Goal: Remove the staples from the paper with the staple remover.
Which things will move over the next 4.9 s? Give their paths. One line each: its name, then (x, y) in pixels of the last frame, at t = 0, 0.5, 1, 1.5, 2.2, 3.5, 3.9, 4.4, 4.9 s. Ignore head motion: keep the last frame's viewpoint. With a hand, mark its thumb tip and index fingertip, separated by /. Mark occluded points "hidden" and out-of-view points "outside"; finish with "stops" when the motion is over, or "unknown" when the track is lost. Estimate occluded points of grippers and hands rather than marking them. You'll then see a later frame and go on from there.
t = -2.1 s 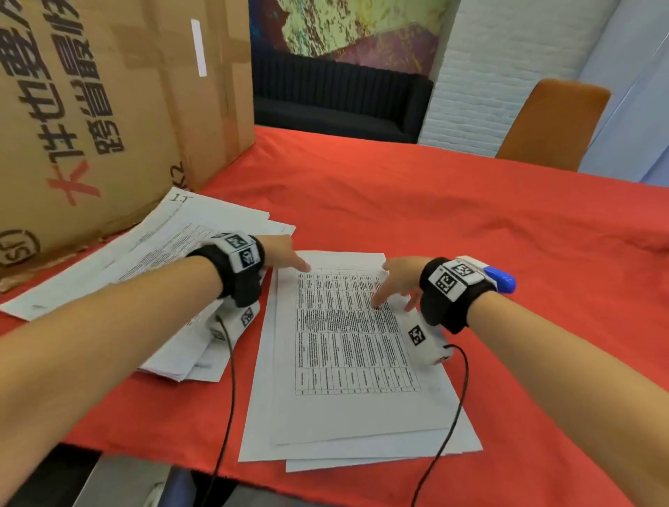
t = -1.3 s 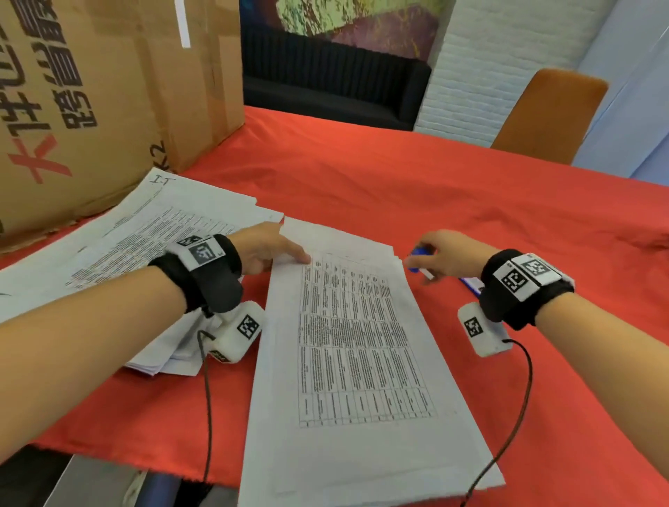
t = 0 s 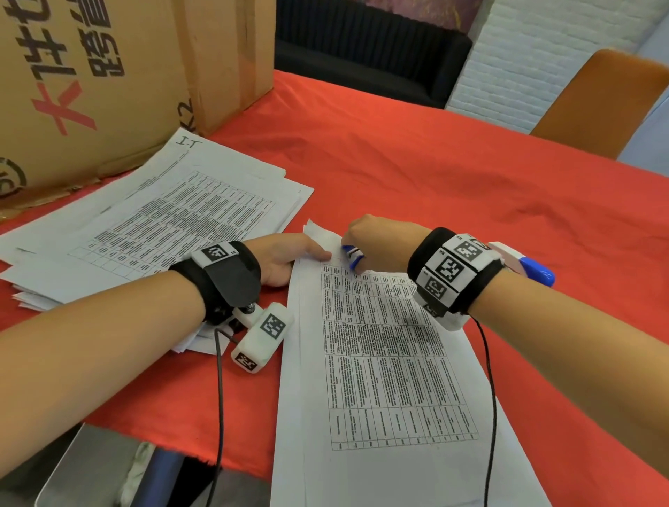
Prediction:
blue staple remover: (353, 256) (348, 264) (363, 253) (379, 251) (381, 250) (366, 267) (374, 254) (382, 249) (384, 248)
left hand: (325, 262)/(338, 262) (327, 262)/(340, 265) (343, 272)/(324, 257) (342, 266)/(317, 243) (339, 236)/(345, 242) (353, 278)/(342, 266) (358, 274)/(344, 254) (357, 274)/(344, 254) (357, 277)/(340, 260)
right hand: (353, 272)/(350, 255) (354, 260)/(352, 261) (356, 267)/(353, 257) (378, 254)/(370, 253) (383, 264)/(382, 249) (369, 268)/(368, 262) (376, 269)/(366, 255) (383, 258)/(372, 250) (386, 254)/(375, 249)

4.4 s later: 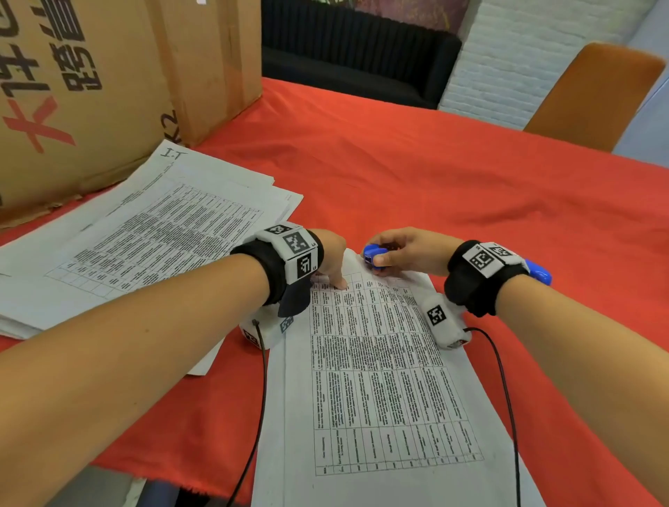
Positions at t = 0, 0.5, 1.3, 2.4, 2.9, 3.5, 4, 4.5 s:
blue staple remover: (374, 255) (376, 254) (381, 253) (386, 211) (426, 256) (430, 258) (429, 258) (406, 251)
left hand: (348, 282)/(335, 262) (348, 285)/(332, 268) (354, 279)/(334, 262) (357, 234)/(366, 234) (363, 279)/(355, 250) (352, 348)/(364, 297) (410, 398)/(432, 339) (371, 286)/(363, 250)
right hand: (375, 264)/(364, 256) (378, 260)/(367, 255) (380, 254)/(371, 252) (383, 230)/(377, 208) (430, 239)/(407, 257) (439, 245)/(415, 251) (439, 245)/(417, 249) (398, 265)/(403, 256)

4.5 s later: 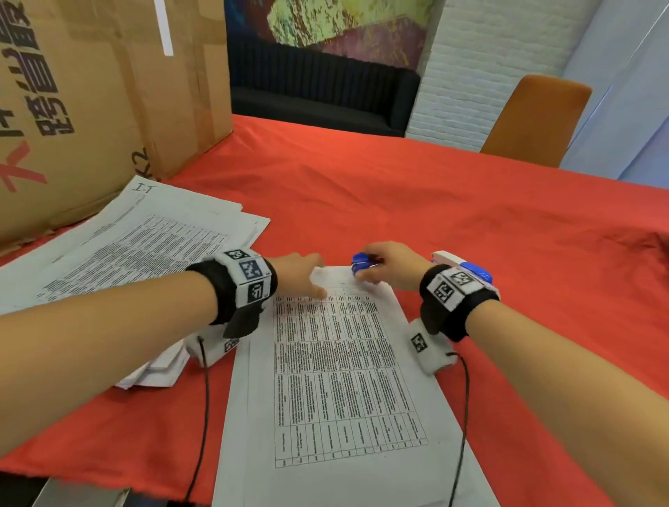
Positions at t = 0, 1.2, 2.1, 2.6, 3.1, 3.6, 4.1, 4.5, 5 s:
blue staple remover: (363, 262) (353, 268) (346, 268) (404, 287) (403, 292) (405, 295) (399, 299) (399, 300) (401, 295)
left hand: (330, 295)/(324, 264) (324, 320)/(333, 284) (350, 275)/(360, 272) (371, 392)/(338, 362) (366, 385)/(362, 384) (302, 311)/(288, 303) outside (2, 494)/(8, 468) (241, 332)/(240, 338)
right hand: (357, 276)/(361, 267) (350, 277)/(343, 273) (345, 281)/(339, 268) (412, 275)/(397, 284) (416, 281)/(393, 290) (417, 282)/(396, 290) (415, 290)/(391, 290) (415, 289)/(391, 292) (418, 282)/(397, 291)

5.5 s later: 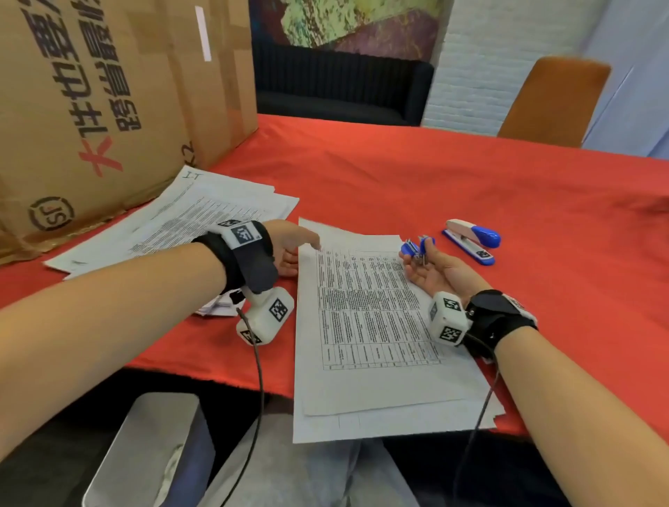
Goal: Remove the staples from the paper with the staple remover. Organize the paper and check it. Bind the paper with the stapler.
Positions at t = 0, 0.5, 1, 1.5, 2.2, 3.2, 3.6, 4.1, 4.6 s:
blue staple remover: (416, 249) (423, 242) hidden hidden hidden (436, 244) stops
blue and white stapler: (471, 239) (471, 239) (471, 239) (471, 239) hidden (477, 187) (424, 109) (396, 81) (408, 124)
set of printed sheets: (371, 319) (350, 279) (364, 121) (364, 144) (363, 148) (347, 263) (350, 260) (345, 255) (318, 238)
left hand: (321, 253)/(308, 253) (315, 231)/(312, 203) (304, 57)/(306, 31) (310, 93)/(323, 82) (302, 106)/(319, 109) (327, 194)/(321, 194) (339, 186)/(330, 190) (335, 178)/(321, 183) (287, 168)/(283, 172)
right hand: (428, 240)/(411, 248) (416, 236)/(424, 243) (407, 105)/(404, 94) (393, 109)/(397, 96) (391, 144)/(393, 133) (469, 196)/(489, 200) (405, 132)/(419, 119) (387, 86)/(391, 91) (394, 112)/(400, 133)

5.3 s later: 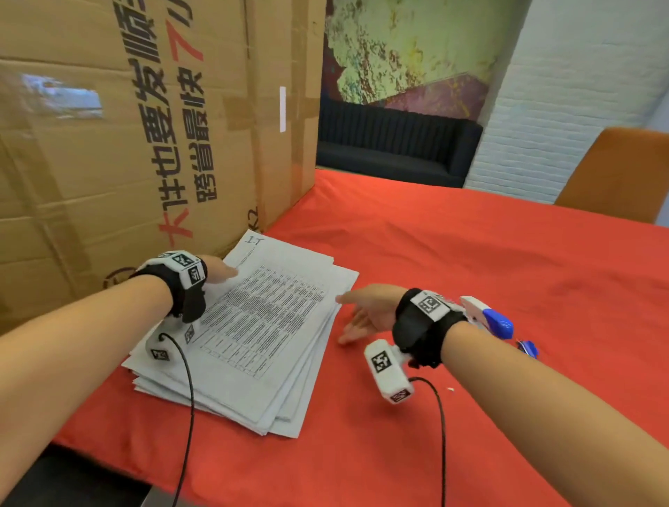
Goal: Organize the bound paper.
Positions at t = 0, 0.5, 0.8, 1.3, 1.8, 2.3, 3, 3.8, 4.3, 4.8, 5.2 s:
blue staple remover: (528, 349) (528, 349) (528, 349) (528, 349) (528, 349) (528, 349) (528, 349) (528, 349) (522, 356) (516, 364) (526, 362)
thick stack of printed papers: (251, 329) (243, 324) (248, 323) (256, 321) (433, 176) (459, 236) (459, 226) (412, 340) (416, 373) (414, 381) (410, 379)
left hand: (237, 267)/(216, 270) (230, 261)/(207, 267) (250, 271)/(226, 272) (250, 265)/(251, 255) (354, 134)/(339, 120) (380, 167)/(374, 177) (391, 190)/(366, 189) (355, 307)/(353, 309) (363, 335)/(358, 334) (365, 336)/(358, 330) (349, 335)/(352, 320)
right hand: (335, 305)/(351, 320) (319, 310)/(335, 300) (318, 315)/(325, 308) (324, 311)/(338, 311) (476, 164)/(484, 150) (489, 197)/(485, 187) (464, 243)/(471, 230) (475, 317)/(485, 331) (477, 329)/(502, 336) (506, 377)/(520, 367) (511, 354)/(503, 356)

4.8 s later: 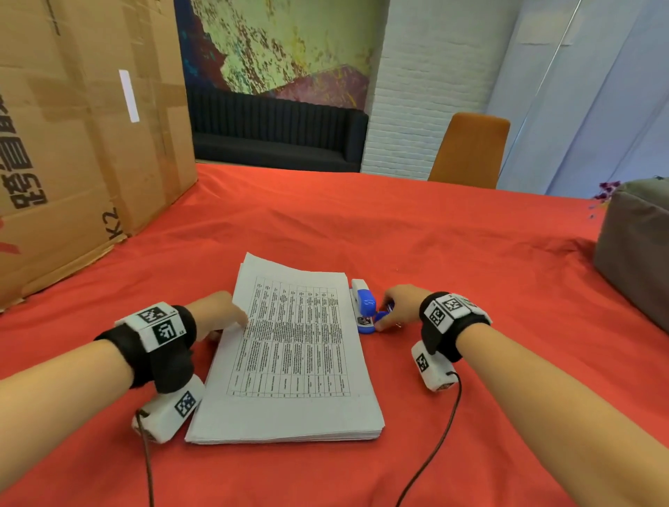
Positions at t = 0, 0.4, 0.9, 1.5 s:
left hand: (246, 321)/(241, 317) (232, 324)/(236, 309) (234, 326)/(246, 323) (233, 305)/(232, 308)
right hand: (376, 328)/(388, 317) (378, 308)/(375, 311) (381, 307)/(385, 288) (364, 274)/(383, 294)

